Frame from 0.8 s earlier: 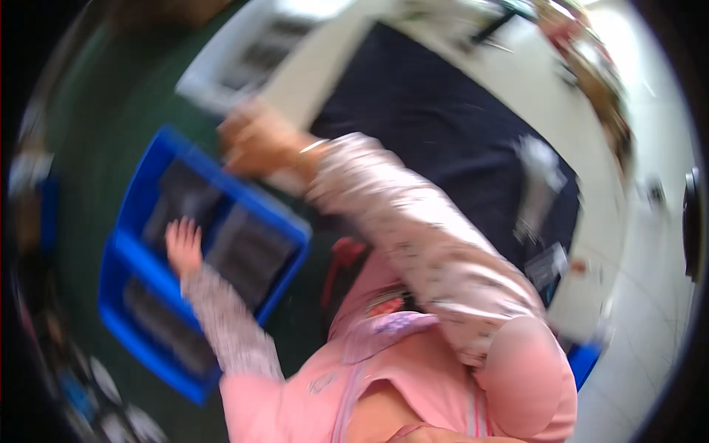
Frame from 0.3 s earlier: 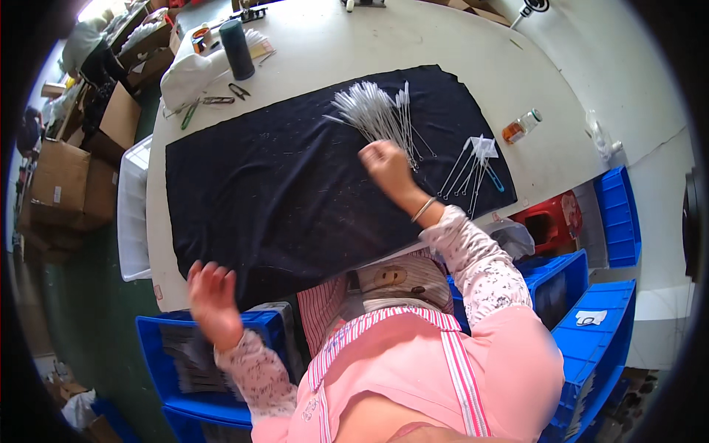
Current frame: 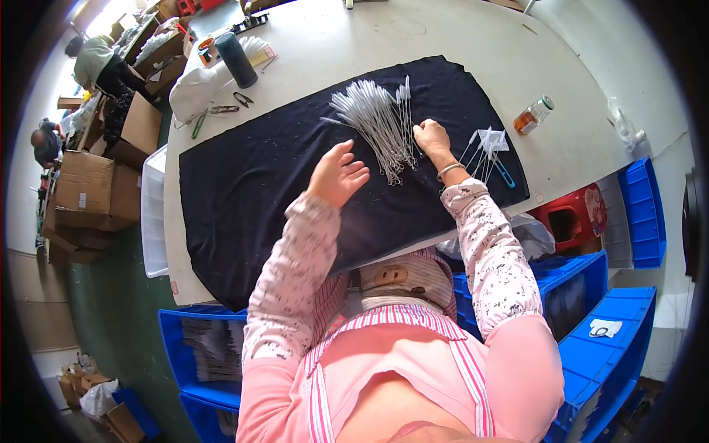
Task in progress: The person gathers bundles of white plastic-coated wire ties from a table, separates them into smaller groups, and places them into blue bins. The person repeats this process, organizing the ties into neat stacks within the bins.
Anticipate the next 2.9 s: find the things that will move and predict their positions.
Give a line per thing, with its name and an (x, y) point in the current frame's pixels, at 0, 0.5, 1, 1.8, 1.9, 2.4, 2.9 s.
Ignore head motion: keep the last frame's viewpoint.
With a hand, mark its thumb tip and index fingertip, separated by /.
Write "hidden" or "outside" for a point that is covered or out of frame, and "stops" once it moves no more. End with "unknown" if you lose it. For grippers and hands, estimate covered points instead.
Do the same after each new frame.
bundle of white wire ties: (378, 125) (374, 121) (366, 121) (372, 120) (375, 116) (325, 172) (299, 194)
left hand: (347, 143)/(351, 156) (363, 127)/(358, 151) (360, 130)/(372, 136) (344, 154)/(339, 148) (339, 155)/(334, 147) (358, 169)/(362, 141) (312, 161)/(293, 130)
right hand: (415, 125)/(421, 129) (378, 134)/(395, 139) (367, 142)/(374, 144) (377, 146)/(388, 138) (381, 141)/(390, 133) (353, 180)/(358, 184) (251, 173)/(241, 161)

